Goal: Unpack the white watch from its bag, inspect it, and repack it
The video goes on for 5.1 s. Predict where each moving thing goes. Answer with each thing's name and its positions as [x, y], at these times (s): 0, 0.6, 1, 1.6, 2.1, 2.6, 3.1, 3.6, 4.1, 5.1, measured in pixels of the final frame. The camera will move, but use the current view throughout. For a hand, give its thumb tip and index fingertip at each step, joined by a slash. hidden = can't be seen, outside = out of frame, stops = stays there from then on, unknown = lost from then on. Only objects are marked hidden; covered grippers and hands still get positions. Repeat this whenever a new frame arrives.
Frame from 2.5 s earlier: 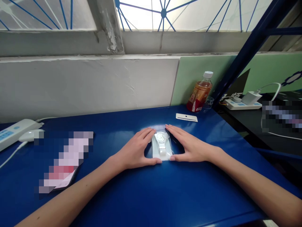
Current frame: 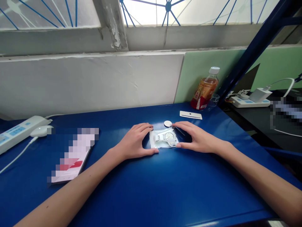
left hand: [158, 153]/[156, 129] [159, 152]/[156, 130] [159, 152]/[155, 129] [158, 152]/[156, 128] [157, 147]/[157, 133] [152, 137]/[154, 120] [159, 149]/[156, 131] [160, 150]/[156, 129] [160, 149]/[157, 128] [160, 150]/[161, 131]
right hand: [177, 146]/[171, 126] [177, 148]/[171, 126] [177, 149]/[172, 126] [177, 149]/[172, 125] [177, 149]/[170, 126] [178, 134]/[174, 126] [177, 135]/[171, 127] [175, 149]/[169, 129] [176, 150]/[170, 127] [181, 134]/[168, 129]

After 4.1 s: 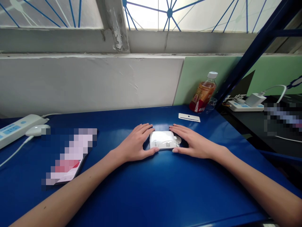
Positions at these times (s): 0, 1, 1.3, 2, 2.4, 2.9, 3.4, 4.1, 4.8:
white wristwatch: hidden hidden hidden hidden hidden [174, 136] [175, 138] [176, 135] [199, 116]
right hand: [174, 152]/[169, 129] [180, 136]/[167, 131] [180, 135]/[171, 133] [173, 145]/[169, 137] [174, 143]/[169, 139] [179, 141]/[178, 137] [174, 146]/[170, 137] [178, 138]/[172, 135] [202, 115]/[199, 115]

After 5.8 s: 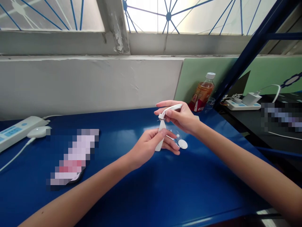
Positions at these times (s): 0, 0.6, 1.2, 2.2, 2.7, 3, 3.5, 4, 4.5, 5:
white wristwatch: [163, 119] [162, 120] [163, 118] [162, 118] [163, 117] [165, 117] [163, 117] [164, 116] [173, 106] [167, 112]
left hand: [168, 128]/[177, 140] [168, 136]/[180, 145] [169, 134]/[179, 142] [167, 132]/[176, 138] [167, 131]/[175, 137] [170, 132]/[176, 136] [170, 133]/[179, 139] [168, 133]/[178, 138] [162, 127]/[179, 140] [159, 133]/[178, 134]
right hand: [164, 112]/[157, 106] [165, 105]/[147, 113] [167, 101]/[147, 113] [167, 100]/[148, 112] [165, 106]/[149, 109] [163, 103]/[157, 107] [159, 112]/[149, 111] [162, 108]/[150, 109] [178, 92]/[166, 95] [170, 98]/[155, 103]

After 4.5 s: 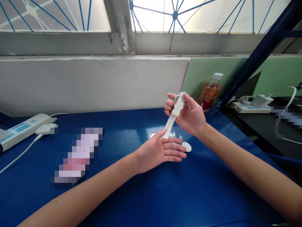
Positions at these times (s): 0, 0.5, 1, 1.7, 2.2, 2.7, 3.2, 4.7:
white wristwatch: [178, 107] [171, 112] [168, 127] [168, 128] [169, 130] [168, 130] [164, 137] [186, 135]
clear plastic bag with white card and round tag: [160, 136] [160, 136] [160, 136] [160, 136] [160, 136] [160, 136] [160, 136] [167, 138]
left hand: [167, 128]/[183, 142] [163, 134]/[183, 136] [176, 133]/[180, 139] [174, 131]/[178, 142] [176, 133]/[180, 145] [172, 132]/[179, 144] [162, 134]/[162, 147] [166, 147]/[168, 132]
right hand: [184, 93]/[171, 95] [175, 99]/[159, 104] [164, 110]/[151, 116] [174, 96]/[154, 112] [175, 95]/[153, 112] [171, 101]/[153, 113] [174, 134]/[165, 127] [186, 131]/[181, 134]

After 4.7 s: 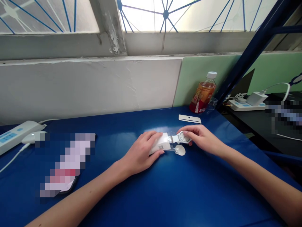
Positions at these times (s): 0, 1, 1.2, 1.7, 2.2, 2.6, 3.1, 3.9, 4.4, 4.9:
white wristwatch: [182, 137] [181, 139] [181, 137] [177, 139] [175, 140] [172, 141] hidden hidden hidden hidden
right hand: [182, 133]/[177, 137] [183, 142]/[177, 139] [186, 140]/[179, 139] [188, 144]/[175, 141] [184, 143]/[175, 140] [177, 145]/[171, 138] [178, 143]/[174, 136] [179, 147]/[171, 127] [181, 139]/[173, 131] [178, 152]/[168, 137]

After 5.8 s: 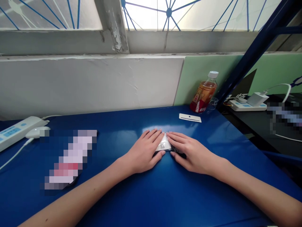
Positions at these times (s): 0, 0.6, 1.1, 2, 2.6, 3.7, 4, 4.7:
white wristwatch: hidden hidden hidden [173, 144] [170, 138] stops
clear plastic bag with white card and round tag: [163, 143] [167, 142] [167, 137] [175, 152] [171, 144] stops
left hand: [165, 152]/[166, 135] [164, 151]/[171, 135] [162, 145]/[163, 129] [169, 176]/[170, 133] [165, 159]/[164, 129] [167, 162]/[164, 131] [167, 161]/[164, 131] [166, 159]/[164, 131]
right hand: [173, 153]/[164, 140] [181, 139]/[170, 136] [183, 137]/[177, 135] [177, 133]/[174, 136] [181, 158]/[173, 128] [182, 161]/[174, 128] stops

